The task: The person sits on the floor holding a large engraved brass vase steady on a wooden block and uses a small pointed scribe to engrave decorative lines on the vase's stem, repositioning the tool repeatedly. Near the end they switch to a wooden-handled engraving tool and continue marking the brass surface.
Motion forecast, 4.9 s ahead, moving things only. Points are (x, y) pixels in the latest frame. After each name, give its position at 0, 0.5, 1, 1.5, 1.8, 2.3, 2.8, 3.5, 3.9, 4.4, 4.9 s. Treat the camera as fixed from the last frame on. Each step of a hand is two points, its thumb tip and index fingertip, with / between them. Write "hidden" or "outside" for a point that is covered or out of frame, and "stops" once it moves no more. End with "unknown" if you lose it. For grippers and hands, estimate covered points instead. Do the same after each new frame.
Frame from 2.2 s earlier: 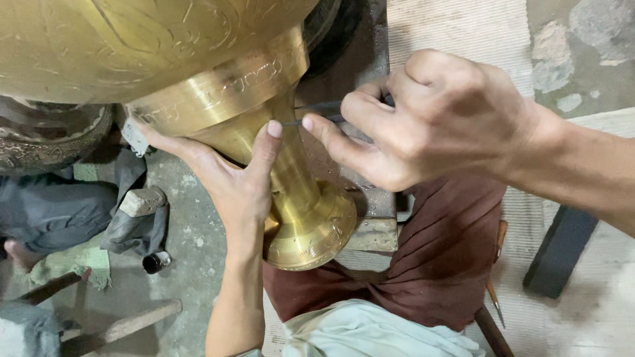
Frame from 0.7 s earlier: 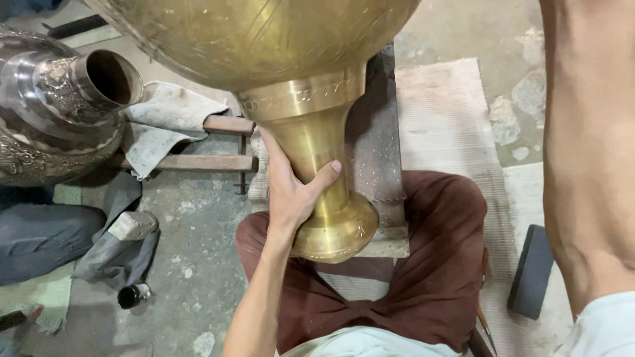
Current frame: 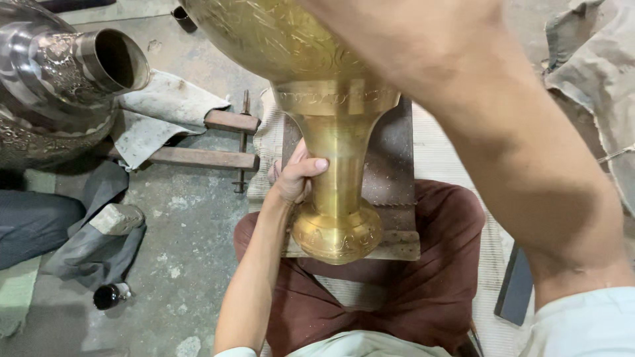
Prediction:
large engraved brass vase: (332, 91) (334, 89) (333, 88) (323, 92) (315, 93) (317, 97) (318, 98) (319, 98) (318, 97) (309, 103) (309, 102)
black metal dividers (two-pointed scribe): hidden hidden hidden (413, 153) (387, 167) (382, 168) (376, 170) (376, 167) (360, 163) (320, 154) (304, 174)
left hand: (322, 162)/(336, 122) (357, 177)/(316, 110) (333, 170)/(321, 115) (351, 159)/(249, 99) (349, 142)/(237, 89) (347, 142)/(242, 93) (345, 144)/(243, 95) (348, 148)/(245, 96) (346, 169)/(244, 105) (338, 181)/(241, 111) (333, 183)/(256, 111)
right hand: (369, 63)/(369, 38) (474, 31)/(482, 10) (481, 24)/(493, 2) (393, 163)/(416, 118) (379, 176)/(387, 144) (377, 179)/(383, 150) (377, 178)/(378, 150) (378, 176)/(377, 151) (374, 176)/(361, 147) (371, 199)/(324, 156) (305, 209)/(292, 164)

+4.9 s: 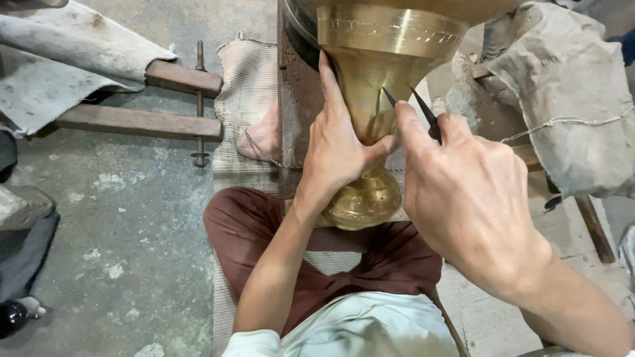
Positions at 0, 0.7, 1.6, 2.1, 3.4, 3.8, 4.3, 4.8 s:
large engraved brass vase: (387, 45) (386, 38) (386, 44) (386, 50) (389, 43) (390, 47) (395, 51) (397, 55)
black metal dividers (two-pointed scribe): (422, 114) (416, 110) (416, 105) (438, 121) (449, 118) (449, 108) (453, 99) hidden
left hand: (396, 137)/(313, 51) (392, 142)/(314, 54) (391, 143)/(316, 53) (390, 141)/(318, 51) (391, 95)/(342, 47) (408, 84)/(352, 51) (419, 89)/(363, 50) (421, 93)/(367, 61)
right hand: (418, 152)/(404, 104) (421, 155)/(398, 103) (419, 156)/(405, 86) (462, 148)/(400, 101) (439, 146)/(442, 93) (476, 128)/(438, 88) (475, 110)/(435, 84) (477, 101)/(472, 80)

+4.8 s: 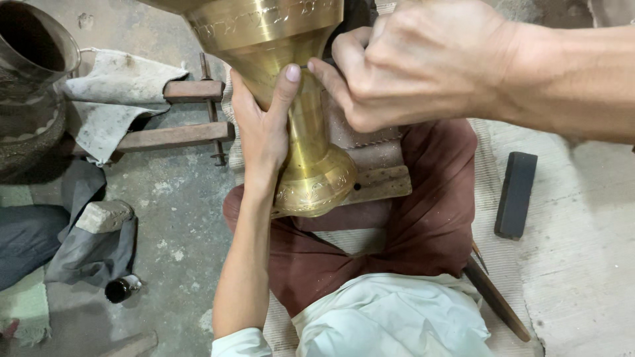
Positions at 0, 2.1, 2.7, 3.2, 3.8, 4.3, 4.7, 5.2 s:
large engraved brass vase: (272, 34) (275, 9) (284, 7) (282, 8) (281, 6) (275, 5) (263, 10) (251, 17)
black metal dividers (two-pointed scribe): hidden hidden (398, 91) (374, 80) (372, 81) (354, 75) (312, 88) (297, 85)
left hand: (293, 73)/(263, 45) (252, 67)/(281, 44) (335, 69)/(201, 13) (327, 64)/(203, 13) (328, 62)/(200, 6) (326, 62)/(185, 17) (315, 60)/(166, 20) (307, 83)/(164, 32)
right hand: (352, 65)/(341, 40) outside (391, 116)/(402, 70) (374, 99)/(379, 57) (374, 96)/(377, 54) (374, 99)/(356, 55) (315, 128)/(289, 75) (310, 123)/(285, 74)

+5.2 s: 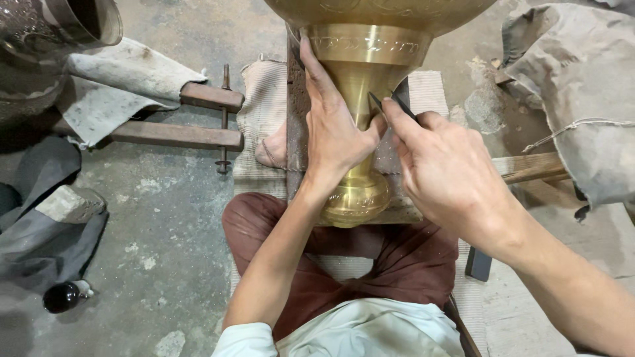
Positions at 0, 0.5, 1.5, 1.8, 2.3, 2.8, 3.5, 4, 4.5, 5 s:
large engraved brass vase: (365, 50) (365, 53) (373, 53) (375, 55) (379, 50) (392, 45) (392, 44) (392, 46) (388, 49) (386, 52)
black metal dividers (two-pointed scribe): (399, 108) (401, 108) (412, 112) (422, 122) (419, 118) (438, 110) (433, 106) (429, 100) (431, 98) (427, 94)
left hand: (382, 111)/(293, 40) (374, 117)/(295, 44) (357, 96)/(295, 47) (363, 102)/(297, 48) (383, 80)/(293, 47) (399, 81)/(297, 47) (394, 88)/(301, 49) stops
right hand: (402, 140)/(388, 97) (406, 143)/(390, 95) (424, 148)/(394, 107) (441, 135)/(395, 113) (409, 144)/(421, 101) (429, 131)/(425, 95) (434, 124)/(420, 92) (446, 112)/(413, 91) (451, 104)/(413, 90) (453, 104)/(418, 86)

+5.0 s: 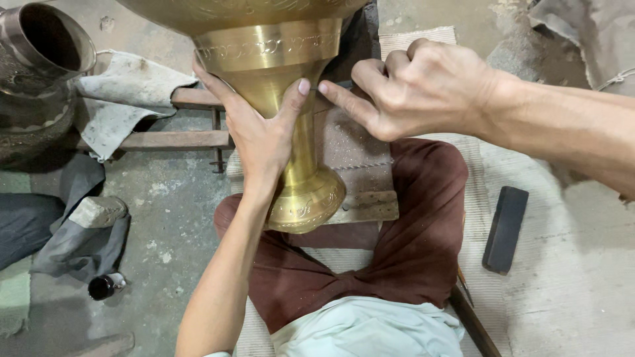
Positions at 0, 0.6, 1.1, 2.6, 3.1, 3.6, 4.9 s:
large engraved brass vase: (269, 50) (266, 49) (262, 43) (255, 49) (255, 49) (255, 49) (258, 44)
black metal dividers (two-pointed scribe): (342, 86) (402, 149) (433, 183) (386, 254) (383, 218) (373, 200) (360, 113)
left hand: (306, 84)/(191, 61) (302, 84)/(192, 62) (239, 101)/(200, 65) (366, 232)/(368, 225) (374, 228)/(367, 217) (372, 216)/(354, 208) (308, 130)/(315, 92)
right hand: (379, 93)/(328, 80) (374, 95)/(323, 80) (417, 194)/(431, 162) (415, 243)/(385, 236) (403, 206)/(394, 200) (390, 179)/(380, 177) (352, 131)/(364, 92)

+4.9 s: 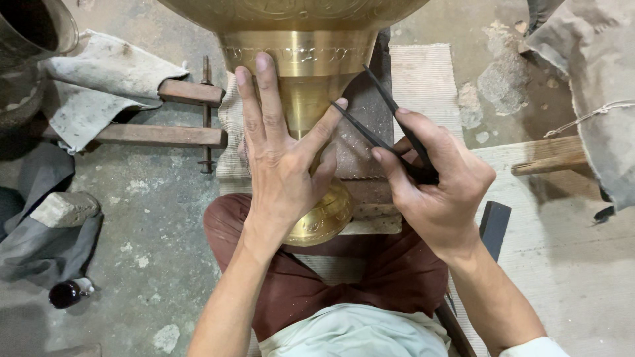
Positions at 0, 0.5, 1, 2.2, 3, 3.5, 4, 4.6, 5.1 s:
black metal dividers (two-pointed scribe): (392, 134) (388, 133) (388, 133) (387, 137) (384, 137) (385, 137) (384, 137) (410, 154) (386, 134)
left hand: (326, 144)/(343, 107) (327, 141)/(343, 108) (326, 141)/(342, 105) (327, 142)/(340, 111) (328, 144)/(342, 107) (329, 144)/(341, 110) (328, 141)/(340, 112) (300, 140)/(295, 135) (329, 141)/(336, 111)
right hand: (379, 150)/(402, 114) (377, 149)/(398, 114) (376, 148)/(398, 114) (377, 149)/(396, 117) (374, 150)/(394, 118) (375, 151)/(394, 118) (374, 150)/(393, 117) (386, 161)/(417, 127) (378, 149)/(401, 115)

